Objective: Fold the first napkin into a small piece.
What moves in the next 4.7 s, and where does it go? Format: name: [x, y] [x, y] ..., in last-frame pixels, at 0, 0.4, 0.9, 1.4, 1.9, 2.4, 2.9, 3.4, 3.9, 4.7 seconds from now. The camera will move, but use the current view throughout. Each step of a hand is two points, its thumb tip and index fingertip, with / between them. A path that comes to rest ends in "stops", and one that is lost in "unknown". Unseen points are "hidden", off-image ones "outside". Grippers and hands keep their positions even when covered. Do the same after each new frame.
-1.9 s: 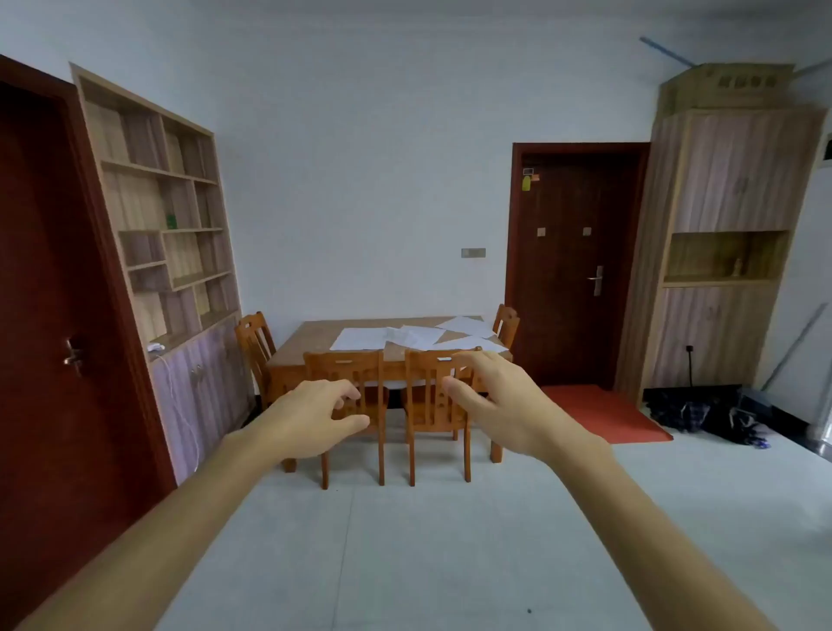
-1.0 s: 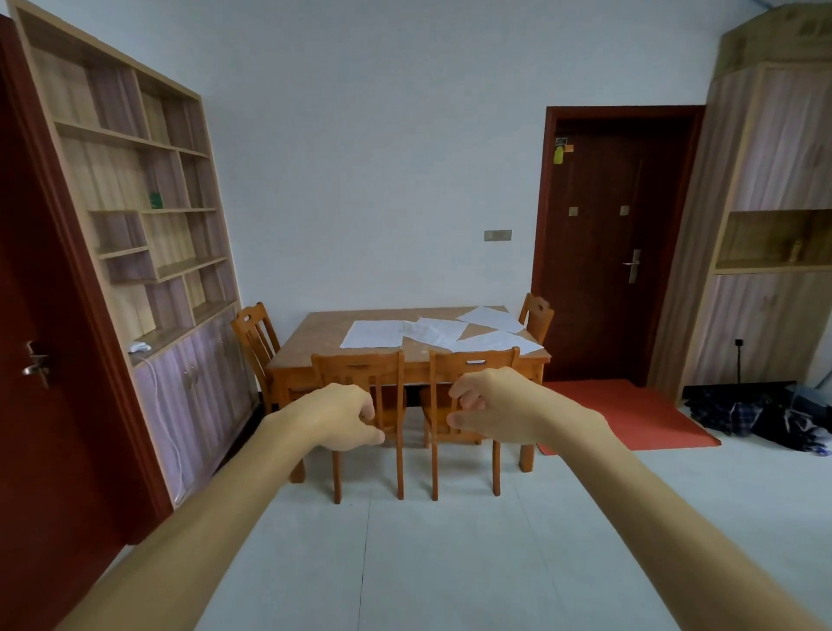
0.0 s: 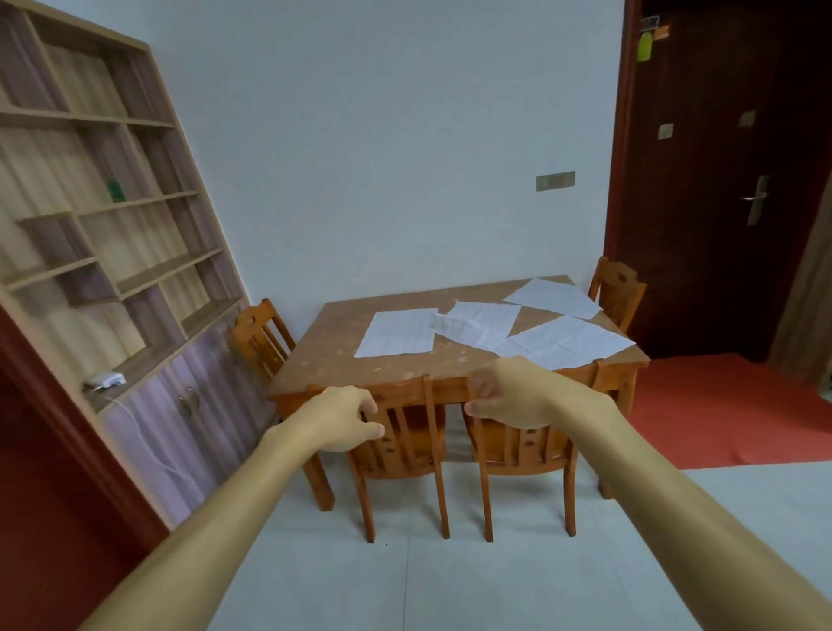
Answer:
white grid-pattern napkin: [399, 332] [399, 332] [399, 332] [399, 332] [399, 332] [398, 329] [398, 332] [379, 335] [366, 336] [351, 347]
left hand: [387, 426]/[377, 410] [379, 374]/[374, 366] [338, 328]/[337, 325] [355, 312]/[353, 312] [362, 329]/[360, 332] [358, 344]/[357, 346] [362, 353]/[362, 353] [339, 355]/[339, 356] [332, 350]/[331, 346] [305, 354]/[306, 349]
right hand: [465, 402]/[473, 403] [429, 357]/[431, 353] [378, 312]/[382, 307] [388, 305]/[391, 303] [402, 325]/[405, 325] [411, 346]/[421, 345] [416, 343]/[428, 345] [406, 346]/[409, 346] [409, 345]/[402, 343] [389, 332]/[392, 336]

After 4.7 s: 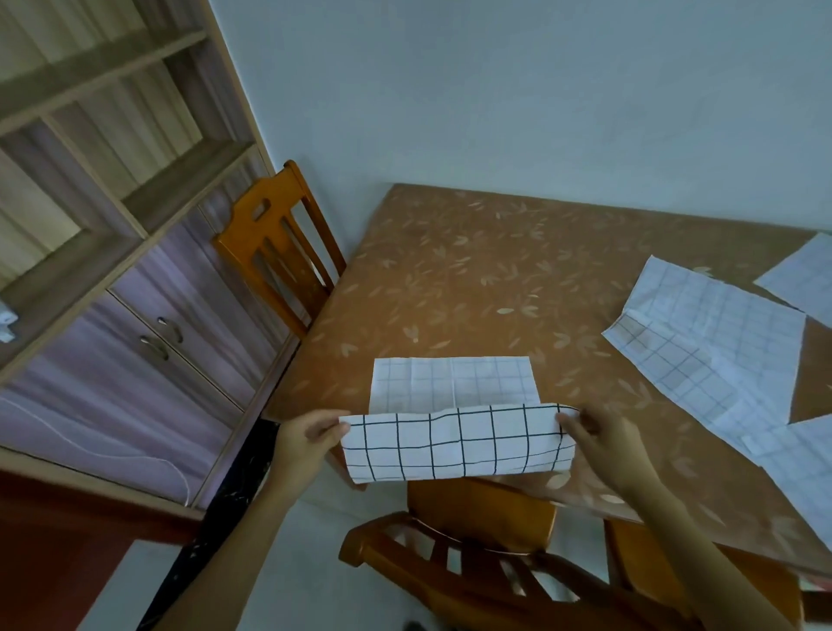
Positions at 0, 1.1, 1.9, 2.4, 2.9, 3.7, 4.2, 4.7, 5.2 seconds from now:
white grid-pattern napkin: [456, 424] [459, 403] [457, 403] [457, 403] [453, 406] [445, 408] [447, 410] [455, 406] [460, 376]
left hand: [345, 428]/[349, 416] [379, 363]/[371, 362] [427, 419]/[417, 387] [422, 415]/[413, 383] [456, 367]/[456, 357] [448, 363]/[438, 362] [452, 366]/[452, 350] [462, 374]/[465, 363] [460, 387]/[493, 370]
right hand: [563, 418]/[570, 433] [522, 359]/[529, 360] [482, 404]/[490, 378] [500, 413]/[510, 391] [495, 439]/[509, 432] [467, 443]/[468, 455] [459, 443]/[457, 450] [482, 439]/[521, 435] [475, 389]/[495, 363]

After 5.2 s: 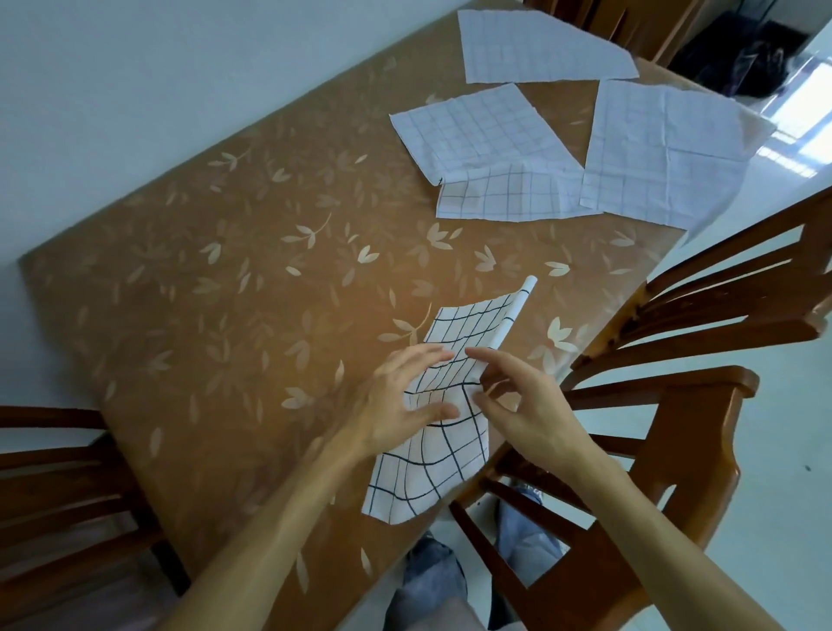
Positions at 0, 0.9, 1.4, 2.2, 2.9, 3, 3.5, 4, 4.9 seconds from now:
white grid-pattern napkin: [447, 398] [454, 405] [425, 380] [369, 436] [365, 434] [364, 433] [362, 435] [362, 435] [374, 427]
left hand: [459, 407]/[451, 351] [397, 404]/[392, 382] [349, 405]/[341, 375] [296, 418]/[290, 420] [397, 405]/[397, 380] [409, 408]/[406, 377] [410, 405]/[404, 363] [337, 432]/[323, 389] [389, 377]/[380, 382]
right hand: [476, 392]/[464, 347] [517, 374]/[505, 351] [513, 390]/[505, 368] [419, 391]/[428, 366] [431, 406]/[439, 399] [431, 406]/[439, 398] [416, 428]/[420, 392] [413, 438]/[424, 392] [408, 414]/[429, 362]

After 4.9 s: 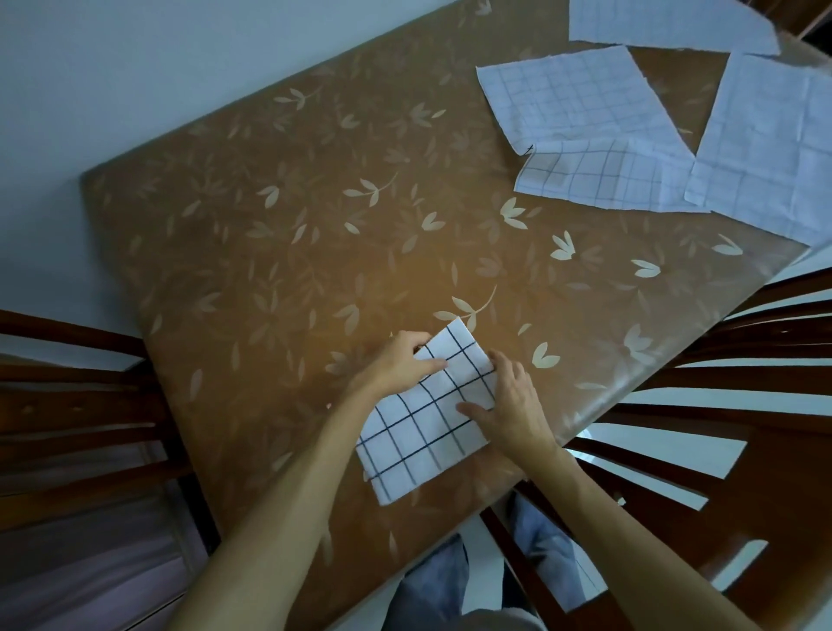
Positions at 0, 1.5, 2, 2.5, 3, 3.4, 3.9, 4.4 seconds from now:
white grid-pattern napkin: [422, 411] [453, 455] [453, 456] [472, 399] [464, 427] [466, 439] [467, 436] [493, 414]
left hand: [445, 360]/[433, 364] [383, 450]/[395, 437] [406, 426]/[419, 405] [448, 394]/[464, 385] [464, 453]/[449, 434] [417, 416]/[413, 402] [413, 414]/[408, 419] [454, 412]/[442, 408]
right hand: [459, 403]/[490, 351] [514, 411]/[493, 402] [505, 466]/[516, 444] [530, 389]/[543, 378] [509, 417]/[516, 393] [506, 419]/[515, 389] [506, 401]/[518, 411] [520, 380]/[523, 382]

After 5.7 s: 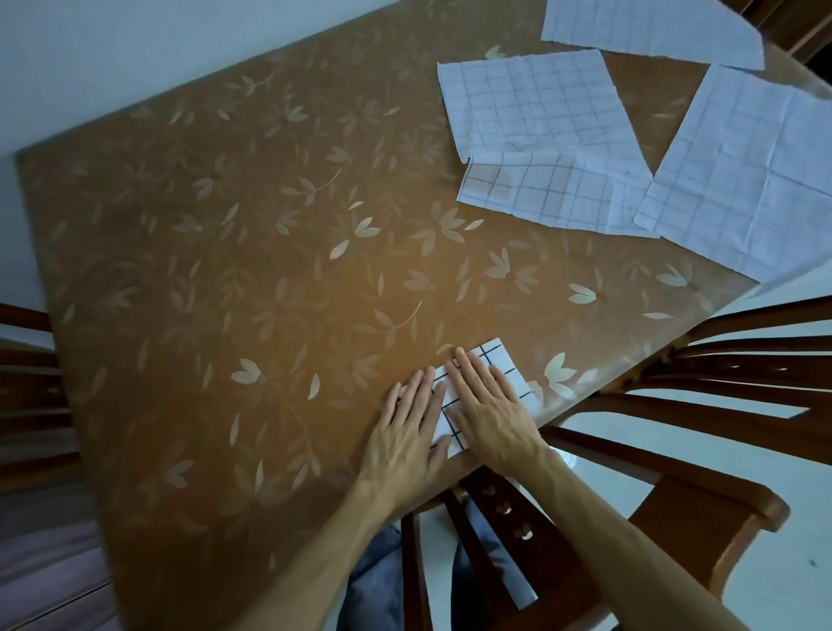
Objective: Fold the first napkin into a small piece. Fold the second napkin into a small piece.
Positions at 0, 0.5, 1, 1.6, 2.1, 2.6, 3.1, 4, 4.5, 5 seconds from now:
white grid-pattern napkin: [546, 143] [546, 143] [546, 143] [545, 144] [547, 157] [449, 210] [278, 286] [188, 402] [227, 372] [240, 357]
left hand: [446, 429]/[435, 380] [448, 434]/[420, 384] [523, 283]/[502, 266] [518, 178]/[471, 175] [517, 185]/[511, 184] [382, 232]/[381, 235] [126, 387]/[132, 341] [32, 514]/[58, 499] [96, 351]/[75, 386] [128, 326]/[125, 345]
right hand: [454, 405]/[455, 364] [480, 388]/[490, 345] [622, 286]/[618, 270] [653, 240]/[650, 226] [610, 261]/[607, 222] [527, 292]/[520, 263] [389, 357]/[386, 352] [294, 414]/[291, 385] [316, 326]/[332, 307] [320, 296]/[337, 279]

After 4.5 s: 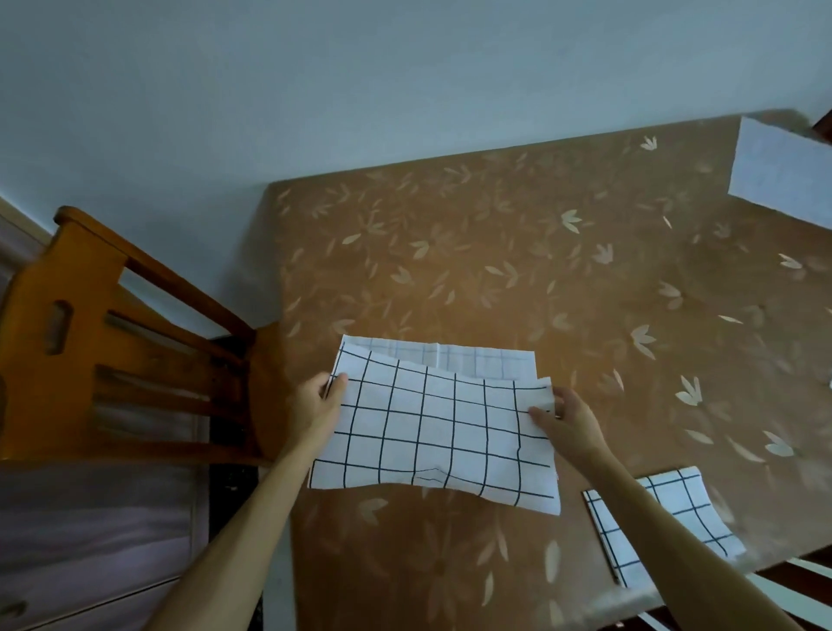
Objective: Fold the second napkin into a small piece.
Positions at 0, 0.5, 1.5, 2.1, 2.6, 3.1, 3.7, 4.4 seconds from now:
white grid-pattern napkin: [437, 425] [438, 410] [430, 420] [430, 420] [430, 420] [428, 420] [420, 454] [429, 505]
left hand: [344, 376]/[330, 404] [358, 357]/[349, 373] [425, 454]/[412, 405] [395, 435]/[385, 387] [424, 443]/[430, 419] [539, 497]/[535, 493] [482, 566]/[460, 514] [397, 559]/[392, 586]
right hand: [533, 407]/[542, 392] [524, 376]/[537, 363] [433, 444]/[447, 405] [439, 445]/[459, 401] [498, 441]/[493, 415] [587, 491]/[567, 470] [503, 527]/[496, 524] [534, 534]/[520, 491]

